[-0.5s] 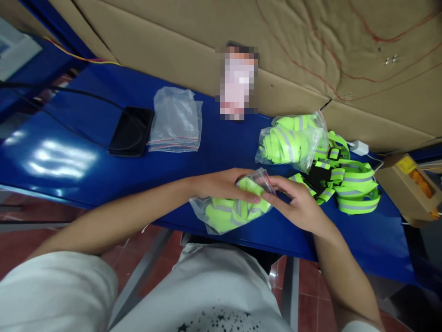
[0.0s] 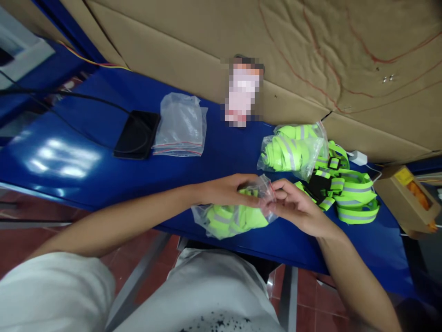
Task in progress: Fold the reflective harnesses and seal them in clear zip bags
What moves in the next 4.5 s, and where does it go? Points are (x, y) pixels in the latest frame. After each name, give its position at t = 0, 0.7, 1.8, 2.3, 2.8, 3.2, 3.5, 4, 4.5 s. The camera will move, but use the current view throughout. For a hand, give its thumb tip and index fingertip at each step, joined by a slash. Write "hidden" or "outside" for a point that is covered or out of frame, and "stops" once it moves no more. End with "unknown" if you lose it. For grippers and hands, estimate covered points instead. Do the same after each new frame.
clear zip bag with folded neon harness: (235, 210) (231, 202) (241, 200) (242, 207) (243, 211) (245, 215) (247, 216) (245, 219) (245, 224)
left hand: (268, 208)/(268, 199) (259, 179)/(258, 179) (263, 169)/(258, 179) (263, 176)/(262, 185) (264, 183)/(265, 192) (264, 186)/(266, 189) (262, 182)/(260, 187) (263, 188)/(261, 192) (267, 197)/(263, 199)
right hand: (270, 210)/(267, 198) (267, 214)/(268, 209) (278, 202)/(283, 213) (274, 205)/(280, 210) (271, 203)/(272, 206) (268, 202)/(269, 203) (269, 202)/(271, 205) (263, 203)/(268, 205) (265, 205)/(267, 208)

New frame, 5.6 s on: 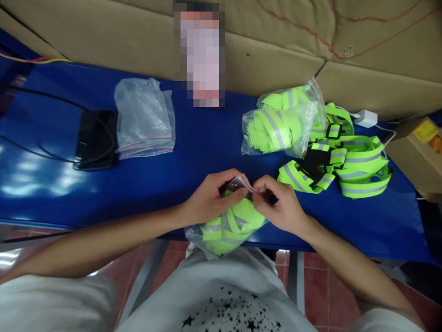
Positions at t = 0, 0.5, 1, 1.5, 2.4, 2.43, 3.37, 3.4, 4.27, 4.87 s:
clear zip bag with folded neon harness: (227, 221) (227, 227) (233, 228) (242, 202) (288, 107) stops
neon reflective harness with black buckle: (315, 160) (315, 160) (315, 160) (315, 160) (315, 160) (315, 160) (314, 163) (315, 163) (274, 207) (234, 249)
left hand: (250, 191)/(248, 191) (248, 193)/(249, 195) (249, 190)/(250, 197) (245, 222)/(255, 168) (280, 142)/(294, 112) (279, 139)/(293, 110) (307, 211)/(296, 179) (309, 212)/(299, 177) unknown
right hand: (254, 198)/(257, 198) (250, 198)/(255, 200) (251, 200)/(253, 202) (270, 181)/(270, 182) (338, 107)/(326, 112) (337, 115)/(327, 118) (330, 229)/(318, 212) (333, 227)/(321, 209) (340, 210)/(334, 196) (242, 259)/(255, 208)

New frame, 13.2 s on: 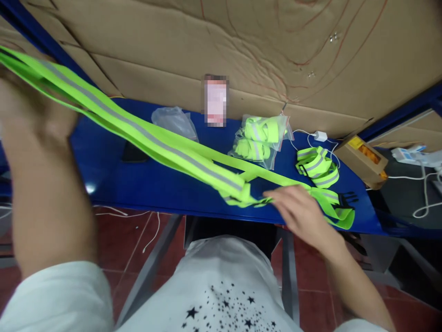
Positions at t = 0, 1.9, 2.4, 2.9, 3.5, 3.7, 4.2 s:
neon reflective harness with black buckle: (218, 175) (202, 188) (220, 183) (237, 201) (247, 197) (247, 199) (246, 188)
right hand: (276, 202)/(264, 196) (346, 201)/(345, 202) (406, 210)/(406, 194) (310, 175)/(315, 143) (275, 165)/(276, 135) (269, 169)/(272, 139) (255, 182)/(253, 158)

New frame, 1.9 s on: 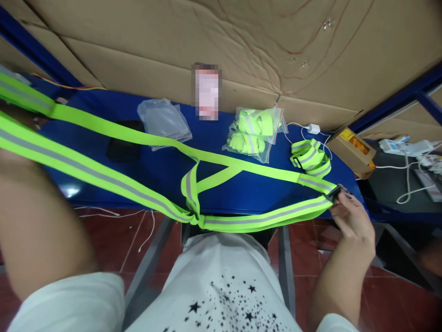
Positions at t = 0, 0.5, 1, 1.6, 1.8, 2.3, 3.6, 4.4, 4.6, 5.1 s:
neon reflective harness with black buckle: (197, 184) (215, 178) (233, 195) (243, 191) (243, 192) (242, 181) (239, 178) (233, 172) (235, 175) (237, 167)
right hand: (338, 191)/(337, 192) (392, 197)/(392, 182) (304, 167)/(309, 135) (270, 158)/(271, 127) (264, 162)/(267, 131) (251, 175)/(248, 151) (244, 146)/(243, 130) (235, 129)/(237, 129) (232, 146)/(232, 146) (235, 126)/(251, 140)

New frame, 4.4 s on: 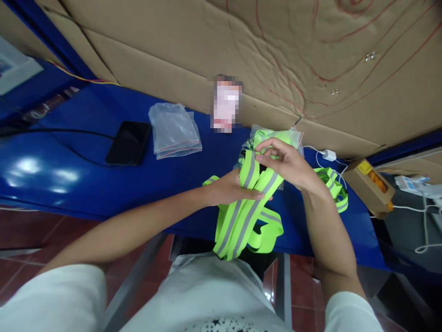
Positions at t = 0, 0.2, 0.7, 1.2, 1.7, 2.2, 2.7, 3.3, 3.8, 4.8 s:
neon reflective harness with black buckle: (247, 205) (248, 208) (253, 201) (241, 210) (249, 208) (245, 203) (246, 200) (245, 192) (242, 191) (258, 174)
left hand: (269, 199)/(272, 189) (267, 196)/(266, 188) (271, 205)/(278, 200) (270, 205)/(274, 209) (270, 219)/(278, 220) (268, 207)/(278, 206) (265, 208)/(274, 200) (266, 205)/(270, 198) (259, 194)/(265, 186) (265, 202)/(268, 187)
right hand: (256, 156)/(256, 154) (249, 175)/(248, 172) (258, 155)/(271, 170) (248, 180)/(244, 172) (259, 167)/(262, 176) (251, 181)/(245, 169) (251, 166)/(257, 170) (256, 155)/(253, 153) (242, 174)/(241, 158) (261, 147)/(261, 152)

